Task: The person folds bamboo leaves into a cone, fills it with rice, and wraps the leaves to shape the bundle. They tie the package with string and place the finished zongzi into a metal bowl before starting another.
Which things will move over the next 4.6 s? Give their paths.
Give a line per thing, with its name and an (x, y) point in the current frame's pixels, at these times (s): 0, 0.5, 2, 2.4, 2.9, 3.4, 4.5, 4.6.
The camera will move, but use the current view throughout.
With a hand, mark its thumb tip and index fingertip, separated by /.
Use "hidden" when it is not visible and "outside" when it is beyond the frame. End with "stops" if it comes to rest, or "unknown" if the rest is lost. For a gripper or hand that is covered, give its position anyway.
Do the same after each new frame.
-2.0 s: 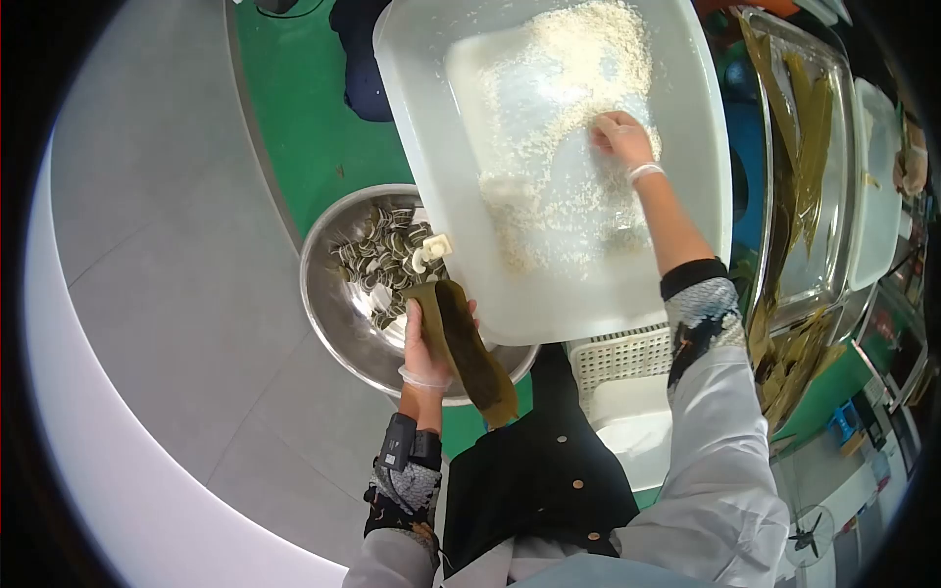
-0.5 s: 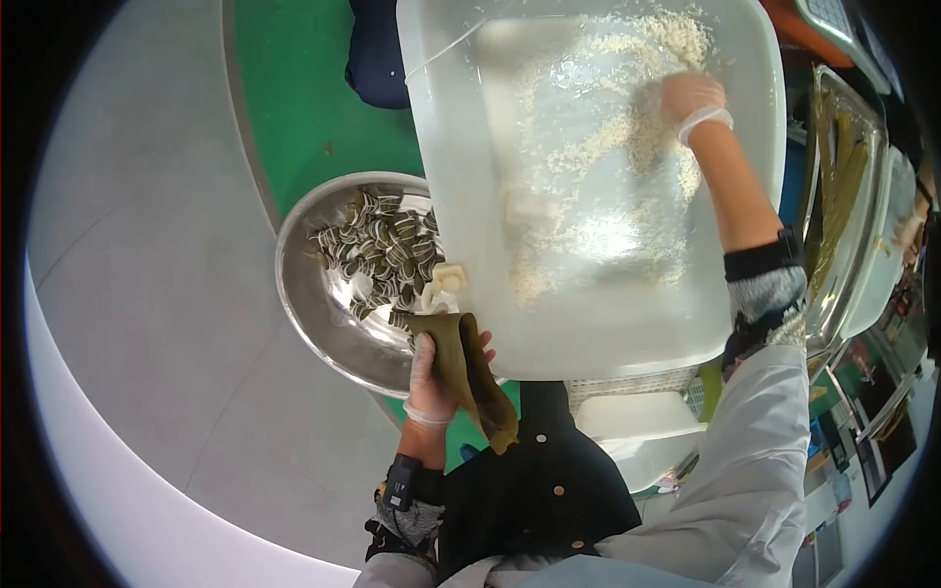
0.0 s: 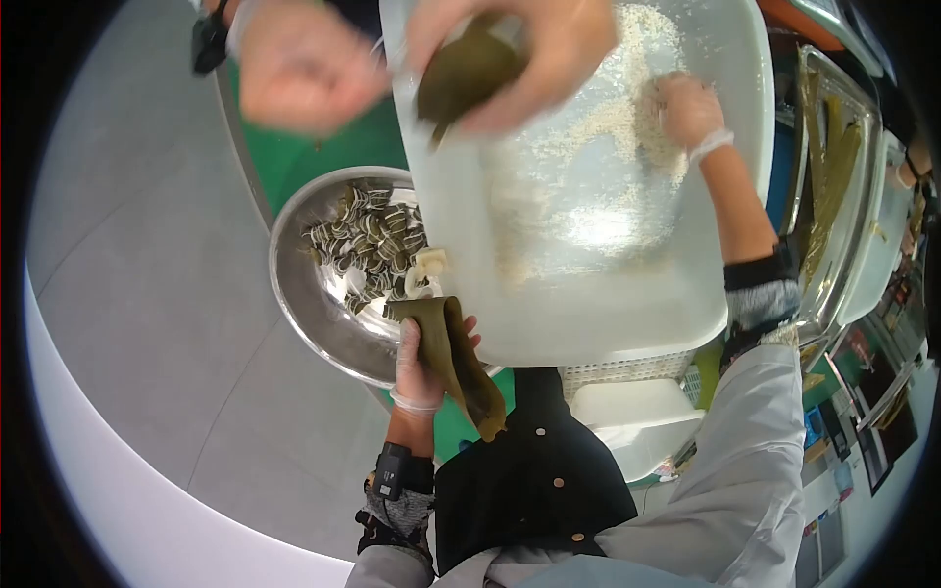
folded bamboo leaf cone: (453, 359) (469, 373) (643, 381) (612, 372) (552, 375) (551, 368) (572, 438) (559, 432)
left hand: (401, 321)/(440, 300) (419, 332)/(457, 312) (626, 275)/(678, 284) (588, 277)/(637, 286) (521, 294)/(568, 300) (510, 289)/(559, 293) (527, 343)/(612, 354) (509, 345)/(590, 349)
right hand: (653, 101)/(661, 85) (636, 109)/(649, 80) (706, 379)/(719, 329) (721, 336)/(723, 309) (628, 161)/(672, 143) (656, 163)/(646, 166) (786, 372)/(761, 315) (652, 251)/(678, 240)

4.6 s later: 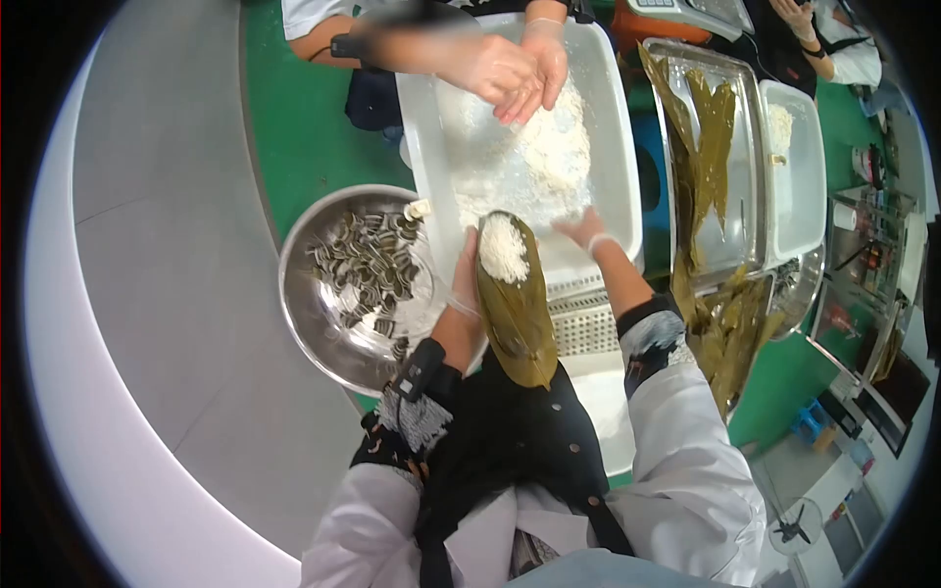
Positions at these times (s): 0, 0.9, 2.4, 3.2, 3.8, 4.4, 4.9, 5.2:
folded bamboo leaf cone: (513, 297) (524, 366) (439, 413) (450, 317) (486, 318) (520, 340) (510, 346) (507, 346)
left hand: (470, 229)/(519, 230) (469, 267)/(529, 269) (384, 363)/(426, 354) (408, 279)/(436, 272) (438, 266)/(470, 258) (468, 270)/(512, 262) (449, 271)/(499, 263) (453, 271)/(496, 266)
right hand: (568, 205)/(588, 199) (534, 344)/(528, 338) (514, 259)/(509, 247) (467, 239)/(475, 246) (551, 212)/(543, 211) (570, 300)/(554, 271) (511, 339)/(503, 317) (514, 308)/(509, 293)

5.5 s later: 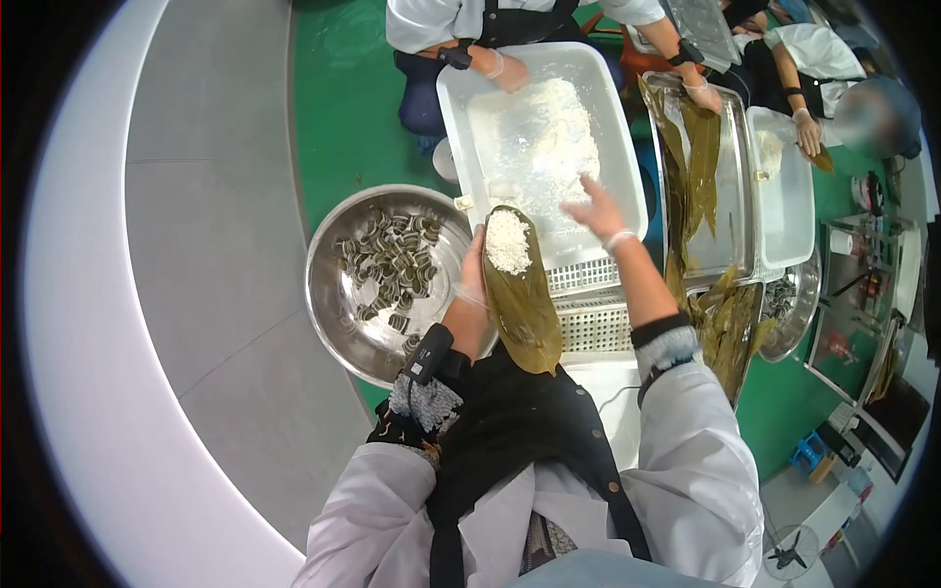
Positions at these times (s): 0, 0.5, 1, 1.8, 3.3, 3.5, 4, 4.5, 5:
folded bamboo leaf cone: (519, 288) (515, 301) (499, 398) (543, 475) (664, 437) (666, 440) (674, 454) stops
left hand: (485, 230)/(512, 225) (475, 246)/(507, 246) (460, 370)/(506, 372) (584, 467)/(591, 478) (600, 487)/(590, 482) (599, 487)/(588, 482) (594, 488)/(586, 483) (597, 489)/(586, 485) (602, 490)/(590, 486)
right hand: (580, 193)/(584, 187) (579, 240)/(585, 221) (514, 466)/(518, 424) (563, 502)/(572, 487) (679, 456)/(677, 452) (679, 459)/(676, 456) (690, 469)/(693, 468) (626, 481)/(627, 478) (629, 484)/(630, 482)

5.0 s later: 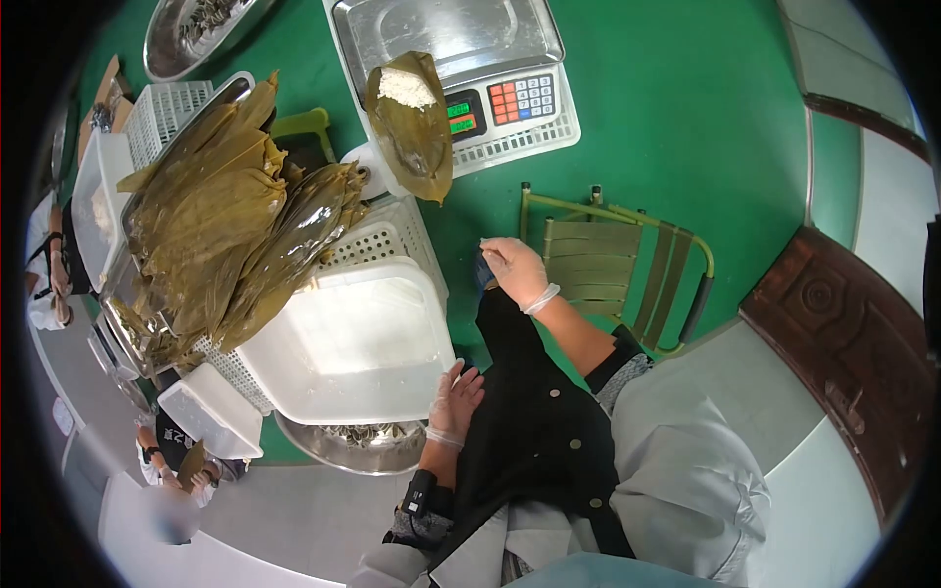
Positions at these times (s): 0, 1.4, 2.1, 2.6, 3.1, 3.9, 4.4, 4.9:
folded bamboo leaf cone: (410, 123) (450, 105) (447, 106) (451, 111) (459, 244) (373, 487) (338, 528) (330, 543)
left hand: (442, 374)/(460, 362) (428, 388)/(449, 373) (426, 386)/(448, 372) (390, 307)/(414, 286) (404, 183)/(435, 161) (322, 445)/(333, 432) (299, 509)/(299, 507) (294, 530)/(291, 529)
right hand: (487, 256)/(486, 247) (469, 113)/(468, 102) (459, 105)/(466, 95) (462, 110)/(459, 94) (466, 234)/(458, 208) (336, 478)/(324, 481) (311, 522)/(296, 514) (298, 536)/(288, 531)

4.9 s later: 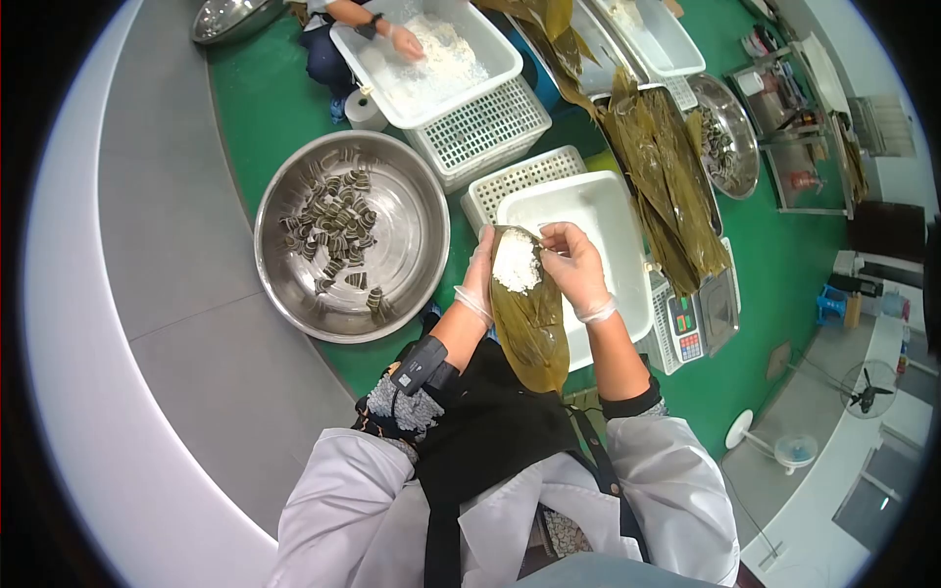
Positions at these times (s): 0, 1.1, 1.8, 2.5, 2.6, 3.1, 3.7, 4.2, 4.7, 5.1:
folded bamboo leaf cone: (526, 306) (618, 358) (585, 350) (551, 304) (537, 285) (487, 214) (470, 175) (471, 169) (475, 176) (480, 158)
left hand: (490, 225)/(527, 234) (583, 279)/(619, 276) (538, 274)/(575, 269) (495, 237)/(536, 232) (479, 226)/(518, 220) (433, 184)/(463, 179) (434, 151)/(448, 151) (438, 146)/(453, 145) (437, 155)/(454, 150) (436, 139)/(458, 133)
right hand: (545, 255)/(544, 235) (641, 313)/(644, 290) (608, 289)/(601, 264) (563, 275)/(555, 265) (563, 208)/(552, 196) (499, 106)/(491, 106) (449, 102)/(436, 95) (465, 142)/(458, 142) (460, 128)/(462, 137) (477, 87)/(474, 96)

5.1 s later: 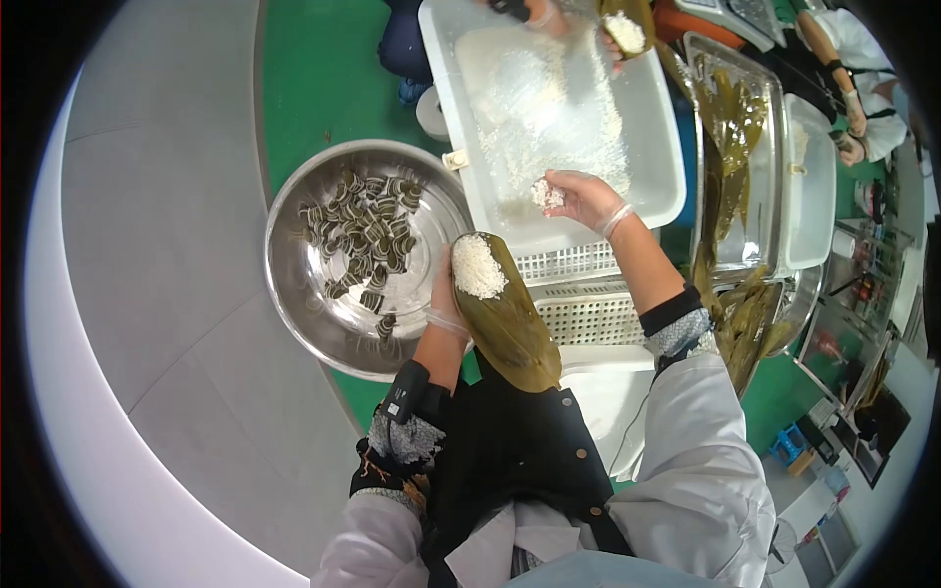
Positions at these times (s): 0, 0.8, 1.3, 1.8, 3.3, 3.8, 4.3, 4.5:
folded bamboo leaf cone: (501, 310) (563, 322) (550, 333) (560, 363) (492, 320) (495, 316) (499, 323) (513, 330)
left hand: (450, 247)/(488, 243) (503, 226)/(550, 223) (491, 241)/(538, 235) (482, 261)/(539, 255) (454, 257)/(486, 257) (459, 253)/(491, 255) (453, 259)/(490, 255) (459, 258)/(501, 254)
right hand: (550, 175)/(540, 181) (574, 274)/(549, 250) (596, 200)/(588, 181) (594, 354)/(591, 349) (513, 219)/(516, 209) (500, 214)/(509, 223) (551, 189)/(543, 196) (584, 195)/(575, 191)

